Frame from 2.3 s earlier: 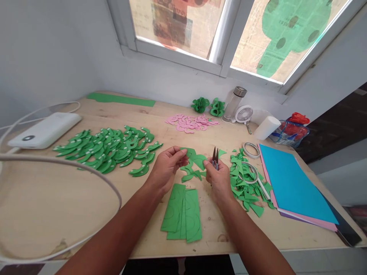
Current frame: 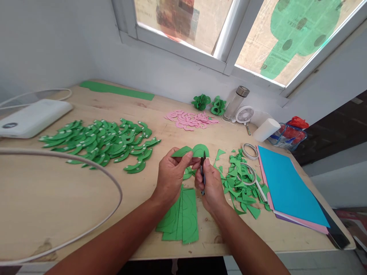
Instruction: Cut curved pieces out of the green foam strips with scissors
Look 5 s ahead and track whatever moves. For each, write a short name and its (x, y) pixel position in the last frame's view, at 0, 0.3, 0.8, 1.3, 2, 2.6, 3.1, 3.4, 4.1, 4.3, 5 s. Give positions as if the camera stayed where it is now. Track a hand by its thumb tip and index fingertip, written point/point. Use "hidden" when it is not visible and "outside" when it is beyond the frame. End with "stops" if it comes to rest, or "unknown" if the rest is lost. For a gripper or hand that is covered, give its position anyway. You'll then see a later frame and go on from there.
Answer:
small dark scissors: (204, 169) (204, 169) (204, 168) (203, 169) (202, 170) (202, 169) (199, 168) (198, 168) (199, 166) stops
left hand: (195, 153)/(189, 157) (196, 153)/(189, 157) (196, 153)/(189, 157) (197, 152)/(190, 154) (194, 151)/(189, 152) (193, 152)/(186, 154) (190, 149)/(183, 150) (192, 151)/(186, 152) (196, 155)/(188, 158) (196, 156)/(188, 159) (198, 157)/(190, 162)

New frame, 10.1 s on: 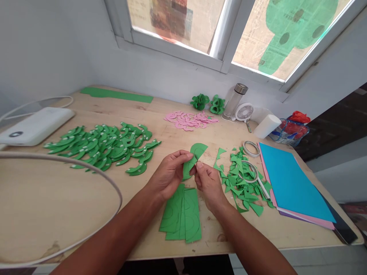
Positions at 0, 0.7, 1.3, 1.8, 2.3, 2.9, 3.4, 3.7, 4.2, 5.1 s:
small dark scissors: (197, 163) (199, 171) stops

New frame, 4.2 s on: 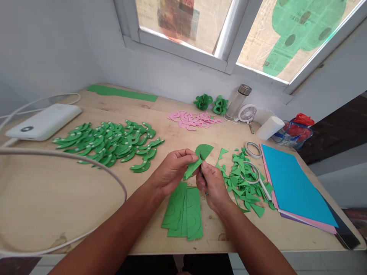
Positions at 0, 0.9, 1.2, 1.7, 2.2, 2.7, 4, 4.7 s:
left hand: (202, 159)/(194, 163) (202, 159)/(195, 163) (202, 160)/(195, 163) (202, 160)/(194, 163) (201, 159)/(194, 163) (198, 155)/(194, 157) (201, 155)/(196, 159) (198, 154)/(195, 154)
right hand: (203, 161)/(195, 176) (204, 161)/(195, 177) (204, 162)/(200, 179) stops

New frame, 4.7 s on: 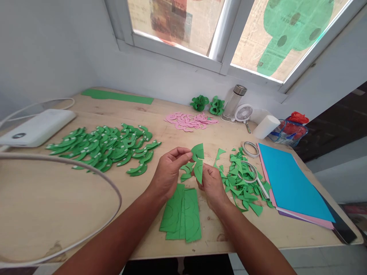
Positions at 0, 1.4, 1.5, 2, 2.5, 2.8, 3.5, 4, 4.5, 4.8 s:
right hand: (198, 162)/(199, 180) (196, 164)/(194, 174) (196, 164)/(193, 174) (198, 162)/(194, 174) (198, 162)/(195, 175) (198, 162)/(195, 175) (199, 161)/(196, 175) (196, 162)/(192, 176) stops

